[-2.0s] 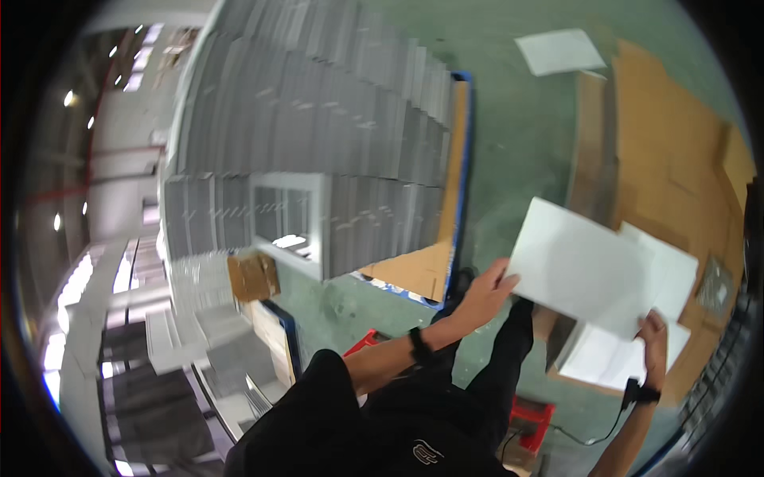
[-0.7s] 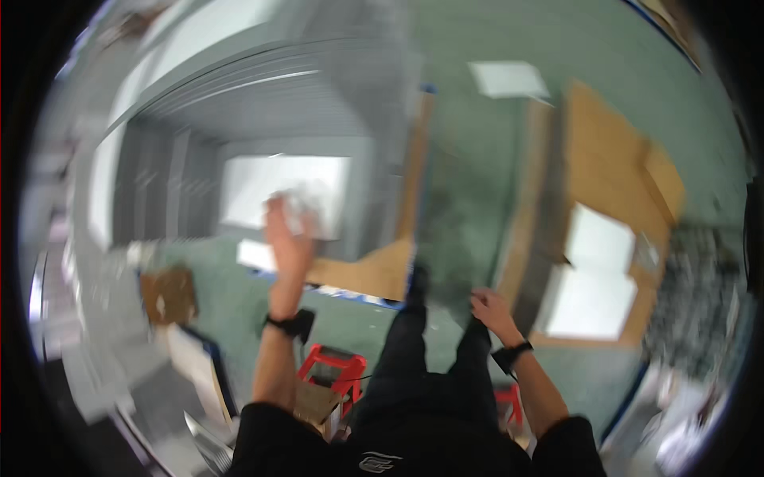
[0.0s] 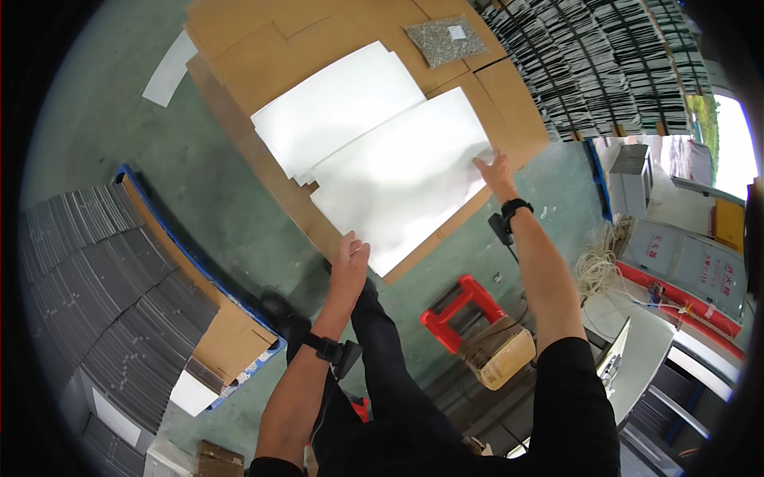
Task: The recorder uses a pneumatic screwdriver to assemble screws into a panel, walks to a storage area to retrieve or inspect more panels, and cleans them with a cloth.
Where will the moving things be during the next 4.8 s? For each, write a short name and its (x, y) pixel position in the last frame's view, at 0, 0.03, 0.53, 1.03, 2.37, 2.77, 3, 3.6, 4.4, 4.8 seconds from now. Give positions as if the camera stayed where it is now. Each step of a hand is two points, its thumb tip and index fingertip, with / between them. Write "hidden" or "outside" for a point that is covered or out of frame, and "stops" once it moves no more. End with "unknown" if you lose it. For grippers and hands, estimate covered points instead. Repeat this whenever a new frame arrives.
large white sheet: (403, 179) (402, 180) (414, 173) (344, 260) (121, 398) (122, 387) (117, 382) (107, 379) hidden hidden
left hand: (365, 246)/(354, 234) (367, 244)/(355, 232) (371, 247)/(354, 234) (289, 330)/(289, 317) (137, 429)/(155, 433) (137, 428)/(153, 435) (133, 429)/(150, 433) (366, 384)/(374, 376) (469, 361)/(462, 353) (498, 356)/(491, 351)
right hand: (474, 160)/(494, 143) (473, 158)/(493, 141) (510, 147)/(510, 145) (508, 211)/(510, 228) (116, 390)/(121, 370) (102, 367)/(106, 330) (97, 369)/(102, 335) (231, 319)/(230, 298) (389, 457)/(383, 448) (460, 470)/(457, 465)

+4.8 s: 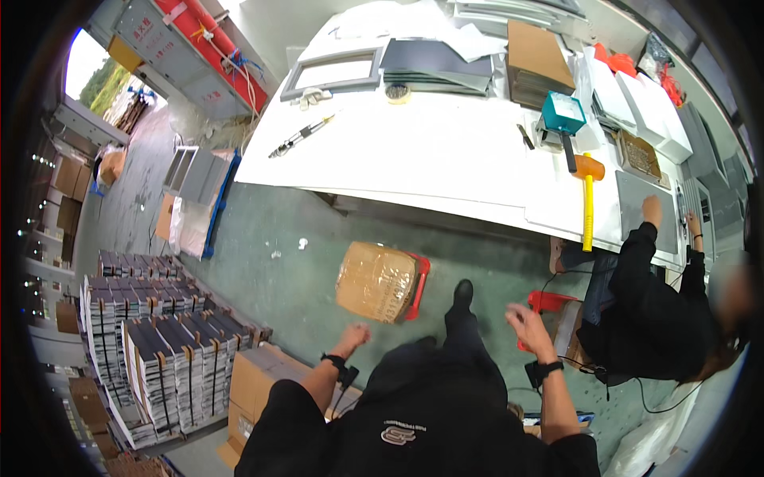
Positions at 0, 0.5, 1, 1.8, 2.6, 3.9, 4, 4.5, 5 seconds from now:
gray door frame: (334, 72) (334, 72) (334, 72) (321, 55) (399, 151) (390, 127) stops
dark-backed mirror panel: (432, 58) (432, 58) (432, 58) (432, 58) (432, 58) (434, 17) (433, 13) (489, 42) (503, 26)
left hand: (368, 324)/(369, 329) (353, 314)/(354, 318) (317, 111)/(312, 107) (321, 68)/(325, 60) (405, 199)/(415, 177) (406, 20)/(417, 10) (401, 16)/(414, 6) (413, 68)/(423, 54) (396, 110)/(405, 95)
right hand: (510, 316)/(512, 306) (513, 218)/(509, 213) (481, 165)/(476, 169) (437, 138)/(437, 141) (462, 157)/(462, 165) (493, 8)/(495, 16) (495, 8)/(494, 15) (526, 40)/(525, 48) (522, 29)/(525, 36)

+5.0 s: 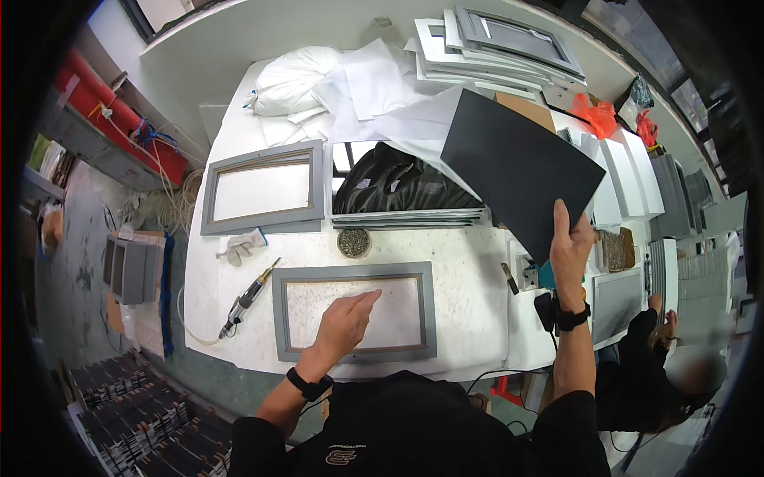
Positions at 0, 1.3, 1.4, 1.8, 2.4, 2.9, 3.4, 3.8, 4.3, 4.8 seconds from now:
dark-backed mirror panel: (523, 171) (374, 310) (374, 310) (373, 310) (366, 311) (363, 313) (361, 315) (355, 315) stops
left hand: (367, 311)/(378, 293) (293, 335)/(287, 323) (293, 335)/(287, 323) (293, 335)/(287, 323) (291, 334)/(285, 323) (325, 351)/(313, 321) (311, 350)/(308, 317) (315, 343)/(316, 310) (522, 289)/(521, 254) (512, 307)/(504, 293)
right hand: (558, 203)/(555, 201) (436, 299)/(429, 295) (434, 299)/(428, 295) (429, 298)/(423, 295) (420, 302)/(445, 316) (424, 324)/(429, 301) (422, 339)/(419, 306) (475, 327)/(477, 315) (543, 293)/(548, 299) (552, 301)/(555, 308)

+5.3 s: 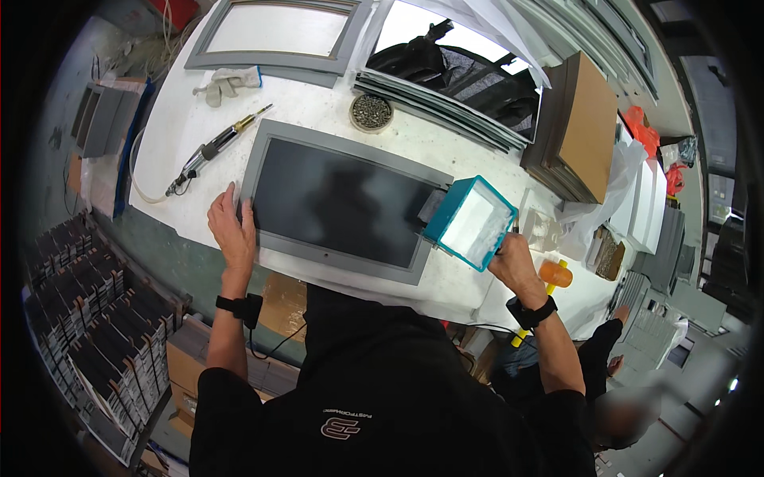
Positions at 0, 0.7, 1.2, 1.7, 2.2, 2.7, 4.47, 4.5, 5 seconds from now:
gray door frame: (344, 203) (327, 201) (333, 204) (341, 197) (336, 195) (343, 198) (326, 192) (325, 192) (343, 200)
teal glue roller: (470, 222) (405, 194) (293, 135) (448, 255) (353, 233) (296, 175) (578, 244) (577, 245) (565, 242)
left hand: (249, 201)/(234, 183) (256, 200)/(243, 185) (258, 199)/(244, 185) (256, 196)/(244, 183) (235, 196)/(229, 176) (237, 199)/(234, 177) (223, 193)/(225, 179) (223, 193)/(225, 179) (364, 208)/(375, 189)
right hand: (485, 252)/(491, 250) (433, 223)/(442, 215) (337, 166)/(345, 154) (473, 278)/(479, 272) (388, 254)/(396, 244) (329, 200)/(340, 192) (553, 261)/(557, 264) (553, 261)/(557, 264) (543, 259)/(549, 259)

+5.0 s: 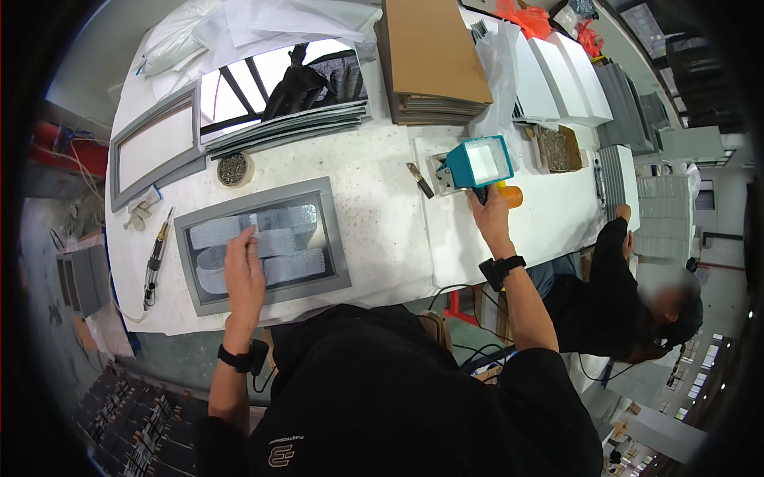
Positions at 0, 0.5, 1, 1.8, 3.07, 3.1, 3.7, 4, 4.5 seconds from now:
gray door frame: (263, 247) (263, 247) (263, 247) (263, 247) (263, 247) (263, 247) (263, 247) (263, 247) (246, 249)
gray and brown backing board: (433, 48) (433, 48) (431, 45) outside (262, 319) (263, 321) (263, 280) (290, 217) (286, 214)
left hand: (251, 246)/(252, 228) (404, 104)/(392, 77) (409, 102)/(398, 74) (343, 273)/(349, 256) (182, 313)/(183, 296) (184, 315)/(186, 298) (169, 292)/(174, 273) (176, 300)/(176, 287) (187, 298)/(184, 288)
right hand: (470, 193)/(480, 189) (518, 131)/(517, 123) (479, 84)/(479, 91) (508, 26)/(509, 16) (343, 311)/(353, 284) (344, 314)/(352, 290) (347, 288)/(365, 248) (341, 237)/(359, 199) (331, 225)/(348, 189)

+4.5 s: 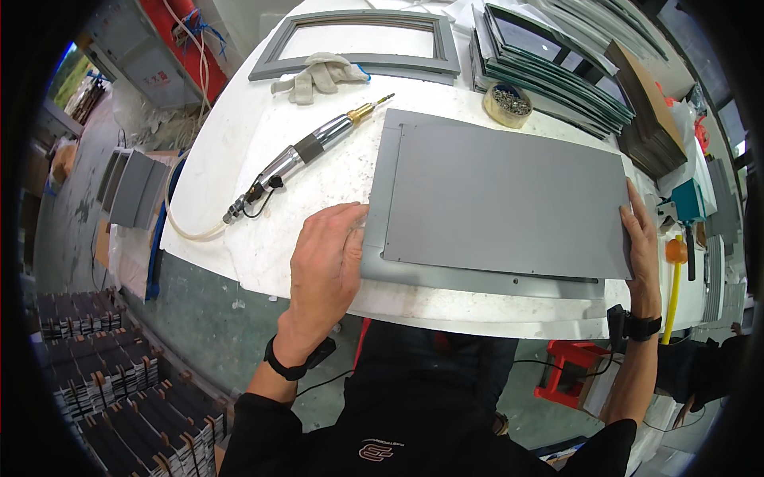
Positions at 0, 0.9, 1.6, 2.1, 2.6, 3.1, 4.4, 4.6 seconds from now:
gray door frame: (483, 209) (478, 227) (507, 216) stops
gray and brown backing board: (511, 200) (513, 217) (528, 211) (562, 224) (579, 239) (591, 247) (567, 232) (569, 232)
left hand: (357, 230)/(363, 209) (372, 281)/(381, 233) (521, 279)/(543, 227) (556, 277)/(579, 261) (561, 279)/(580, 261) (554, 306)/(577, 266) (576, 209)/(573, 172) (575, 209)/(572, 173)
right hand: (624, 208)/(624, 184) (586, 218)/(592, 191) (573, 221)/(583, 195) (581, 235)/(582, 203) (585, 274)/(594, 235) (572, 312)/(596, 273) stops

